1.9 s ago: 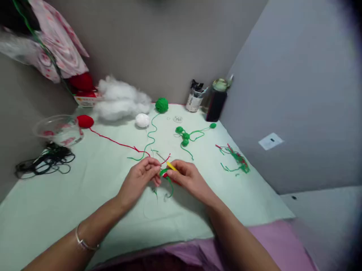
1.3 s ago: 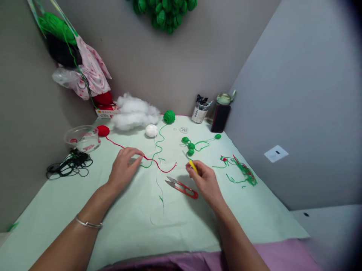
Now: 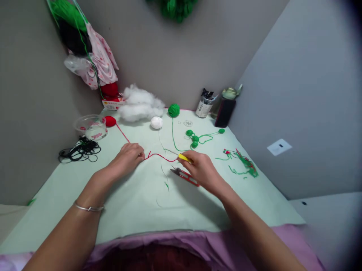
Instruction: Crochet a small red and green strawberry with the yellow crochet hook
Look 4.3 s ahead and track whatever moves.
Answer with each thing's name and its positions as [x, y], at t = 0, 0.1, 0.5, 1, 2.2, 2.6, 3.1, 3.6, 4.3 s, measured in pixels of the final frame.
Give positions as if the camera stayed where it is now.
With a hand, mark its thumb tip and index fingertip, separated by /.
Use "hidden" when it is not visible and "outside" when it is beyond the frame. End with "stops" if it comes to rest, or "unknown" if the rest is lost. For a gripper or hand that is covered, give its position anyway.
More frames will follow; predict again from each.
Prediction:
yellow crochet hook: [183, 157] [176, 151] [173, 144] [183, 156] [168, 183] [191, 188] [203, 196] [200, 199] [190, 192]
red yarn with crocheted end: [148, 157] [147, 160] [154, 158] [167, 165] [138, 176] [161, 206] [166, 211] [176, 200] [173, 207]
left hand: [143, 156]/[142, 161] [140, 157]/[140, 161] [153, 147]/[152, 143] [171, 161]/[170, 165] [139, 174]/[139, 174] [153, 222]/[154, 223] [151, 215]/[149, 212] [168, 190]/[173, 196] unknown
right hand: [180, 158]/[178, 164] [173, 154]/[174, 158] [169, 146]/[172, 143] [168, 163]/[165, 160] [156, 182]/[154, 166] [171, 191]/[169, 188] [183, 199]/[185, 193] [177, 204]/[180, 197] [173, 196]/[176, 191]

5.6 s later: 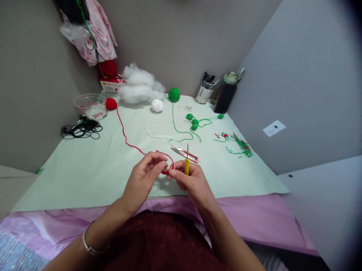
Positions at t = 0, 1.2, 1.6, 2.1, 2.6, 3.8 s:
yellow crochet hook: [187, 166] [200, 168] [198, 186] [196, 192] [193, 164] [200, 167]
red yarn with crocheted end: [168, 169] [162, 166] [162, 167] [167, 172] [168, 172] [175, 176]
left hand: [169, 164]/[168, 162] [162, 165]/[160, 169] [162, 164]/[160, 169] [168, 169]/[164, 174] [169, 170]/[168, 175] [142, 134]/[152, 167]
right hand: [167, 169]/[168, 172] [199, 157]/[180, 169] [178, 179]/[172, 177] [175, 179]/[169, 176] [182, 165]/[178, 166] [186, 167]/[181, 168]

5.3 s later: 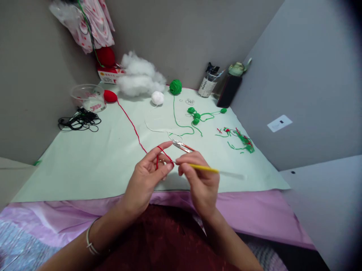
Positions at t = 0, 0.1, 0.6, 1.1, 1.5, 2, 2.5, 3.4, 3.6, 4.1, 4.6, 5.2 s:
yellow crochet hook: [203, 168] [190, 188] [203, 159] [187, 192] [190, 187] [211, 167] [206, 165] [205, 162] [202, 166] [200, 171] [210, 170] [208, 167]
left hand: [175, 162]/[172, 144] [177, 163]/[174, 144] [176, 165]/[175, 147] [175, 161]/[174, 149] [176, 164]/[172, 144] [173, 162]/[173, 147] [175, 162]/[176, 151] [176, 166]/[178, 152] [175, 161]/[176, 149] [175, 162]/[172, 144] [171, 162]/[171, 145] [176, 163]/[178, 152]
right hand: [183, 163]/[177, 162] [178, 166]/[172, 162] [183, 157]/[177, 157] [179, 168]/[171, 162] [176, 166]/[168, 160] [188, 165]/[179, 163] [189, 161]/[180, 161] [186, 159]/[179, 158] [180, 164]/[172, 161] [182, 163]/[175, 161] [185, 166]/[175, 163] [185, 161]/[177, 160]

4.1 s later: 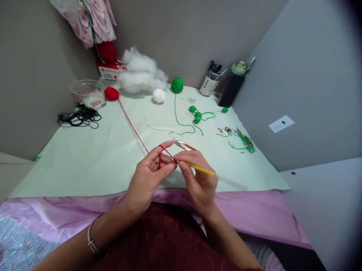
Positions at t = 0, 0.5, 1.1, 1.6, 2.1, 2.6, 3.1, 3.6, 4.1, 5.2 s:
yellow crochet hook: [203, 170] [212, 169] [211, 166] [221, 162] [197, 179] [192, 185] [207, 181] [207, 166] [220, 162] [210, 168]
left hand: [177, 160]/[173, 142] [173, 160]/[172, 143] [178, 161]/[180, 150] [173, 159]/[176, 150] [178, 159]/[177, 148] [179, 161]/[175, 143] [175, 159]/[172, 143] [179, 162]/[180, 151] [174, 158]/[176, 151] [179, 162]/[179, 149]
right hand: [184, 161]/[177, 159] [187, 165]/[177, 162] [187, 160]/[179, 159] [198, 159]/[189, 158] [178, 166]/[172, 160] [179, 165]/[172, 160] [184, 170]/[175, 164] [187, 160]/[179, 159] [197, 160]/[189, 158] [189, 162]/[182, 159]

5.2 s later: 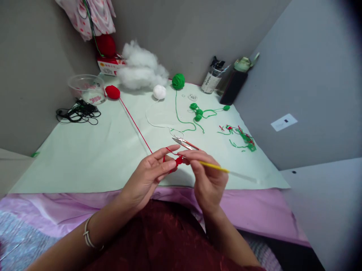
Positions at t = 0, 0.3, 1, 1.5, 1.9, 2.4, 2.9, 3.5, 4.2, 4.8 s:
yellow crochet hook: [212, 166] [216, 167] [207, 168] [207, 160] [210, 170] [213, 165] [210, 175] [186, 187] [206, 166] [201, 164]
red yarn with crocheted end: [179, 161] [176, 163] [178, 161] [179, 162] [176, 158] [179, 161] [177, 161] [172, 156] [179, 163] [177, 161]
right hand: [190, 160]/[183, 157] [190, 163]/[180, 160] [183, 163]/[175, 159] [191, 156]/[183, 156] [188, 160]/[181, 156] [190, 159]/[183, 157] [187, 165]/[179, 160] [179, 167]/[171, 161] [184, 161]/[176, 158] [180, 160]/[177, 160]

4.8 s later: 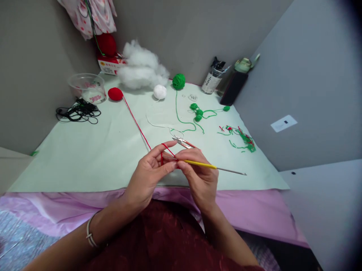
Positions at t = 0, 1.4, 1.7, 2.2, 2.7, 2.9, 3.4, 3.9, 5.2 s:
yellow crochet hook: [201, 164] [206, 158] [206, 162] [206, 168] [202, 167] [203, 165] [206, 172] [198, 194] [215, 165]
red yarn with crocheted end: [176, 160] [184, 163] [179, 161] [176, 159] [173, 160] [173, 160] [173, 159] [170, 159] [179, 158]
left hand: [181, 160]/[177, 142] [172, 153]/[172, 145] [172, 152]/[170, 141] [174, 154]/[172, 139] [174, 155]/[172, 141] [172, 155]/[170, 140] [173, 157]/[174, 141] [171, 157]/[168, 140] [176, 156]/[175, 140]
right hand: [179, 160]/[176, 159] [182, 160]/[190, 159] [178, 157]/[185, 157] [179, 156]/[181, 158] [179, 159]/[176, 157] [182, 159]/[176, 156] [182, 160]/[176, 155] [176, 172]/[167, 162] [193, 158]/[187, 157]

